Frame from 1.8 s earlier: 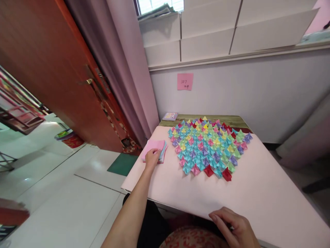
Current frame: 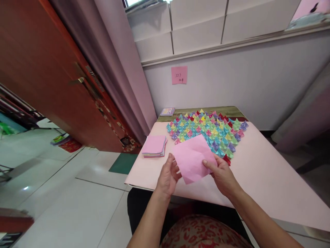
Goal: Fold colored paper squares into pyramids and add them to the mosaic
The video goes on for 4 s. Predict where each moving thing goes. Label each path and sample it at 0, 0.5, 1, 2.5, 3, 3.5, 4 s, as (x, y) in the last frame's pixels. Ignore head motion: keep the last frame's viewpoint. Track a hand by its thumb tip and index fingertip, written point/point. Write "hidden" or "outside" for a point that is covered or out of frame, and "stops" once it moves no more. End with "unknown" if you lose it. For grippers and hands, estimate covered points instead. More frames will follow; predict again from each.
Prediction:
pink paper square: (193, 159) (190, 163) (186, 174) (176, 170) (188, 170) (184, 166) (183, 169)
left hand: (173, 155)/(180, 155) (188, 163)/(185, 157) (180, 179)/(179, 176) (182, 172)/(183, 176) (185, 168)/(189, 171) (181, 165)/(184, 165) (190, 175)/(188, 175)
right hand: (204, 159)/(201, 152) (205, 158)/(202, 154) (199, 191)/(194, 175) (196, 174)/(193, 172) (199, 175)/(196, 174) (197, 173)/(196, 171) (190, 177)/(189, 174)

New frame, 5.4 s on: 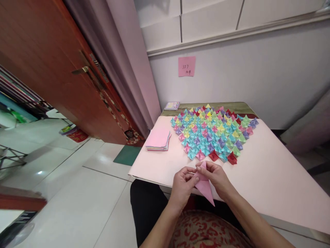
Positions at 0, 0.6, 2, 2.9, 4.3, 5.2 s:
pink paper square: (204, 183) (190, 161) (193, 166) (196, 166) (195, 164) (198, 168)
left hand: (202, 177)/(197, 174) (185, 161)/(182, 162) (194, 168)/(194, 161) (204, 178)/(199, 167) (196, 167)/(198, 167) (199, 170)/(199, 169)
right hand: (198, 168)/(197, 167) (202, 168)/(201, 153) (199, 171)/(197, 168) (199, 173)/(201, 176) (197, 166)/(199, 170) (205, 163)/(202, 158)

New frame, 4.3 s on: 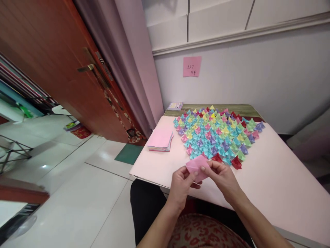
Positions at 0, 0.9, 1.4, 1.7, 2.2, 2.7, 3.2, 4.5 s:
pink paper square: (199, 167) (201, 172) (197, 165) (195, 166) (195, 160) (203, 127) (215, 123) (212, 127)
left hand: (200, 171)/(201, 170) (203, 174)/(202, 172) (185, 164)/(197, 166) (194, 165)/(195, 167) (197, 164)/(189, 151) (204, 132)/(201, 124) (218, 124)/(216, 125) (219, 128)/(214, 130)
right hand: (201, 169)/(203, 174) (209, 167)/(206, 162) (204, 179)/(200, 180) (204, 177)/(203, 169) (203, 163)/(202, 159) (207, 132)/(205, 126) (222, 123)/(219, 124) (215, 126)/(212, 125)

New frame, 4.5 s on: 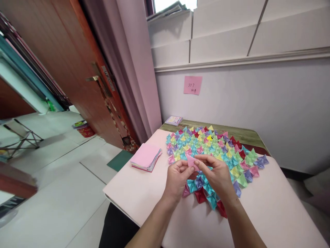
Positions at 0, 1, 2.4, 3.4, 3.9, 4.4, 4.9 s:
pink paper square: (192, 162) (179, 160) (186, 172) (192, 167) (188, 167) (186, 163) (186, 163)
left hand: (198, 167)/(195, 166) (184, 165)/(181, 162) (189, 181)/(187, 165) (188, 169)/(187, 176) (189, 166)/(184, 158) (189, 167)/(185, 169) (184, 165)/(185, 170)
right hand: (195, 162)/(195, 158) (189, 166)/(183, 159) (187, 172)/(189, 178) (196, 165)/(207, 185) (190, 167)/(192, 167) (194, 163)/(189, 165) (186, 169)/(188, 164)

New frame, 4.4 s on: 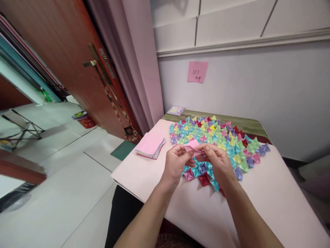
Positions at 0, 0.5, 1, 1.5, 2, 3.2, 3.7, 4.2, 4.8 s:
pink paper square: (193, 147) (194, 147) (189, 149) (191, 153) (188, 148) (193, 154) (192, 150) (196, 152) (195, 151)
left hand: (197, 150)/(192, 153) (192, 148)/(193, 154) (192, 153)/(186, 144) (192, 151)/(191, 155) (193, 151)/(186, 147) (195, 153)/(191, 152) (196, 154)/(192, 157) (198, 157)/(197, 156) (196, 154)/(196, 159)
right hand: (202, 147)/(196, 149) (194, 153)/(195, 149) (193, 152)/(192, 150) (193, 153)/(193, 153) (196, 149)/(192, 144) (195, 152)/(195, 153) (196, 152)/(196, 152) (198, 157)/(200, 152) (198, 155)/(199, 148)

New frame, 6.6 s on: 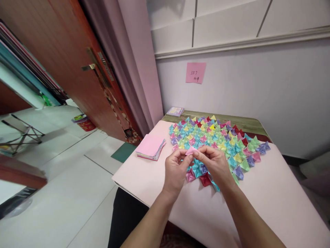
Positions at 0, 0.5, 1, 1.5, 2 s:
left hand: (194, 154)/(193, 154) (190, 154)/(185, 149) (189, 156)/(188, 151) (192, 154)/(190, 150) (193, 156)/(191, 156)
right hand: (194, 153)/(194, 157) (191, 155)/(191, 154) (191, 156)/(188, 151) (193, 155)/(191, 154) (194, 155)/(193, 155)

